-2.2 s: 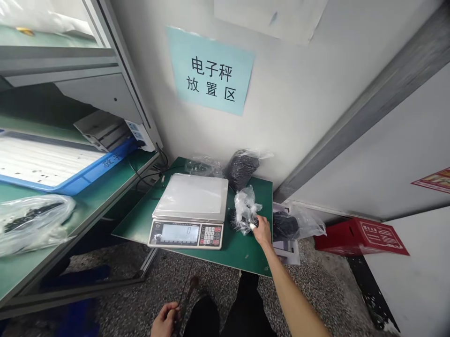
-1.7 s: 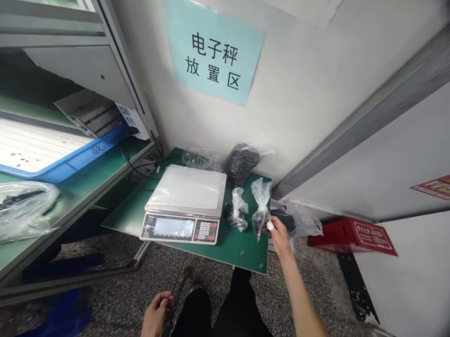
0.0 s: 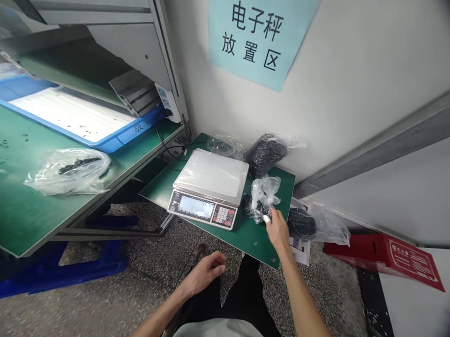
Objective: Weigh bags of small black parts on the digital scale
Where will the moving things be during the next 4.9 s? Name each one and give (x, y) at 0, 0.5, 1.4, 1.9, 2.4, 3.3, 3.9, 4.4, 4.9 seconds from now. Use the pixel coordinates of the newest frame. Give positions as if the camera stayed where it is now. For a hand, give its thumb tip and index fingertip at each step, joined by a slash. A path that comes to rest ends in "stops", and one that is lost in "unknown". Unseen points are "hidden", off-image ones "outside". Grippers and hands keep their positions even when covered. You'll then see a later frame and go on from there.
small knotted bag of black parts: (264, 200) (265, 199) (219, 263) (214, 276) (211, 264) (214, 159) (210, 163) stops
empty clear plastic bag: (213, 174) (213, 174) (213, 174) (213, 174) (211, 175) (269, 203) (266, 204) stops
left hand: (228, 267)/(226, 266) (225, 261)/(225, 260) (206, 279)/(223, 248) (200, 294)/(217, 266) (198, 279)/(215, 251) (208, 160)/(203, 157) (172, 193)/(174, 190) (185, 268)/(187, 271) (184, 265)/(187, 268)
right hand: (270, 218)/(268, 206) (253, 208)/(256, 203) (255, 217)/(254, 212) (242, 206)/(239, 191) (235, 203)/(228, 187) (282, 236)/(277, 228) (272, 240)/(273, 225) (242, 244)/(237, 231) (222, 235)/(222, 220)

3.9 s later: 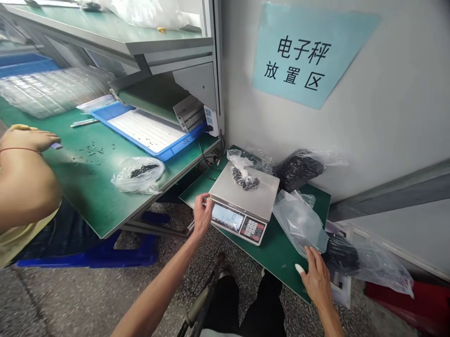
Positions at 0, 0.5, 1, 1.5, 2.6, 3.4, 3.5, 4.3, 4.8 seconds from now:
left hand: (210, 199)/(211, 197) (214, 274)/(215, 277) (213, 271)/(214, 274) unknown
right hand: (305, 265)/(306, 248) (271, 262)/(266, 246) (250, 247)/(250, 232) (254, 248)/(250, 230) stops

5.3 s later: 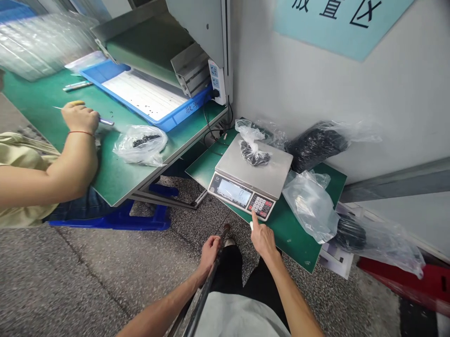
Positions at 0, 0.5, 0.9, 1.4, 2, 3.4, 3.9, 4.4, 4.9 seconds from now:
right hand: (258, 229)/(254, 211) (258, 227)/(255, 210) (258, 228)/(254, 208) (259, 228)/(255, 209) (259, 227)/(255, 210) (272, 224)/(267, 222) (273, 210)/(272, 205) (271, 204)/(272, 205) (271, 204)/(273, 204)

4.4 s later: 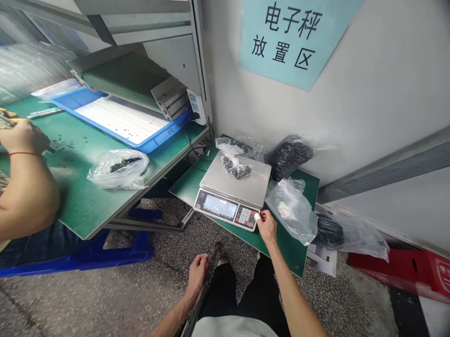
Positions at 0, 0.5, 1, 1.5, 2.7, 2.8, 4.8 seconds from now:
right hand: (257, 214)/(259, 215) (257, 213)/(259, 213) (259, 224)/(259, 217) (265, 236)/(263, 229) (283, 257)/(281, 247) (283, 258)/(281, 247) (313, 260)/(309, 260)

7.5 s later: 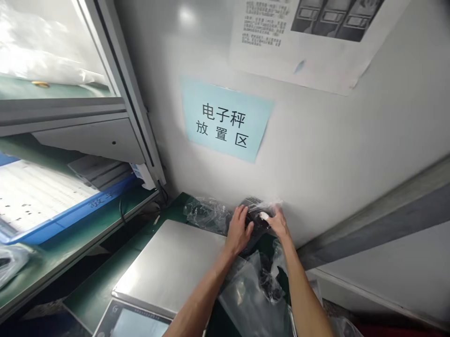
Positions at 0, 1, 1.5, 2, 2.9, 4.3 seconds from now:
large clear bag of black parts: (255, 218) (218, 234) (176, 251) (171, 255) (165, 260) (169, 256)
left hand: (250, 224)/(248, 209) (246, 285)/(247, 273) (200, 296)/(199, 292) (182, 305)/(182, 298) (109, 282)/(112, 265) (102, 266)/(108, 247)

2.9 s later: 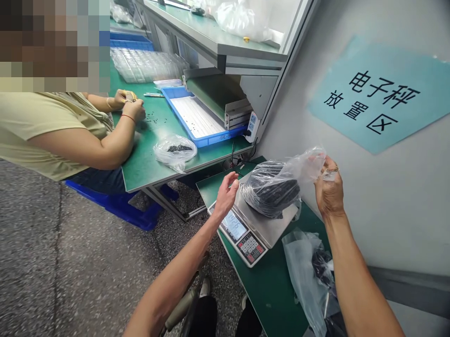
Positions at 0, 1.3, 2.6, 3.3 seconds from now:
left hand: (237, 181)/(236, 174) (242, 169)/(242, 161) (249, 156)/(255, 151) (270, 150)/(272, 145)
right hand: (318, 167)/(320, 154) (319, 166)/(316, 157) (299, 207)/(314, 183) (281, 194)/(301, 162)

